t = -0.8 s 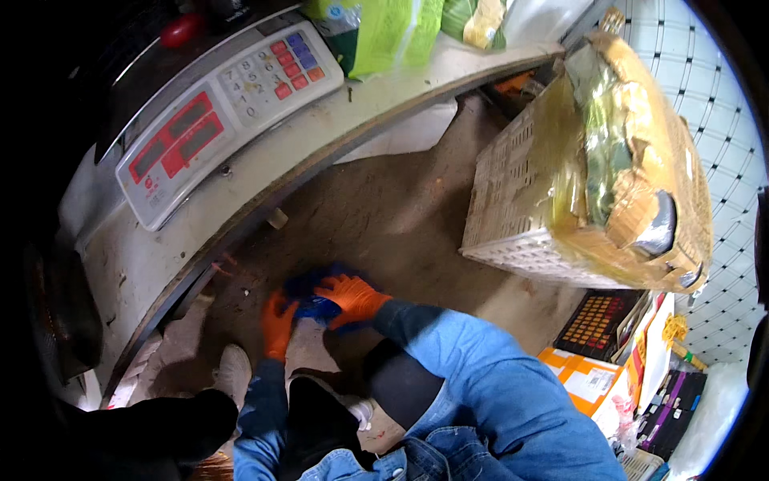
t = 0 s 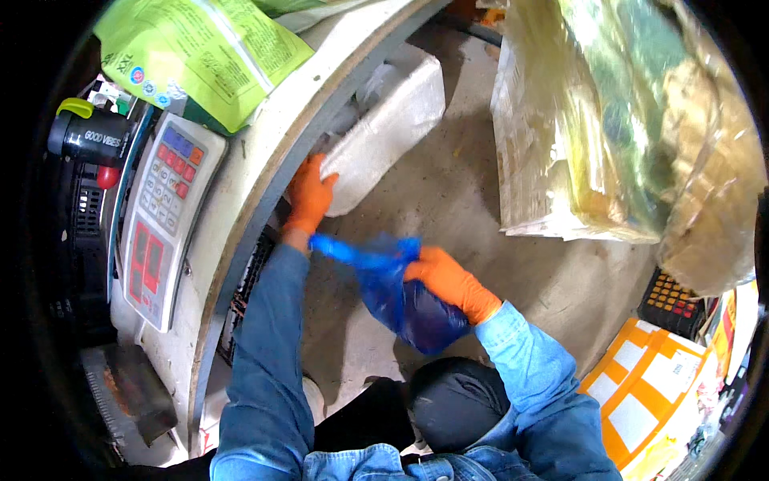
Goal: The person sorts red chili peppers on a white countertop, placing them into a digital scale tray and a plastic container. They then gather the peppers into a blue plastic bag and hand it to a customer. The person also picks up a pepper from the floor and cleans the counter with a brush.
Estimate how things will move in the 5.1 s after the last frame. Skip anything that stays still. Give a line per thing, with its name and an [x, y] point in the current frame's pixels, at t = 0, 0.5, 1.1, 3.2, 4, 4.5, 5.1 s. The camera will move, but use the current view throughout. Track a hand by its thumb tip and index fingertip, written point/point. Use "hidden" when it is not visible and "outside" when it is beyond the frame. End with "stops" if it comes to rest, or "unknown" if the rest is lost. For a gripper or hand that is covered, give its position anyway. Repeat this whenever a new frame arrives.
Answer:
blue plastic bag: [406, 301] [309, 209] hidden hidden hidden hidden hidden
white foam box: [382, 126] [371, 150] [382, 146] [356, 150] [356, 150] [356, 150] hidden
white plastic crate with taped cardboard cover: [619, 132] [619, 132] [619, 132] [619, 132] [619, 132] [656, 89] [663, 156]
left hand: [334, 176]/[322, 155] [330, 231]/[321, 215] [283, 164]/[272, 156] [296, 386]/[288, 376] [457, 413]/[444, 405] [502, 240]/[435, 195] [576, 87]/[439, 46]
right hand: [404, 273]/[396, 262] [298, 169]/[302, 160] [336, 213]/[341, 178] unknown

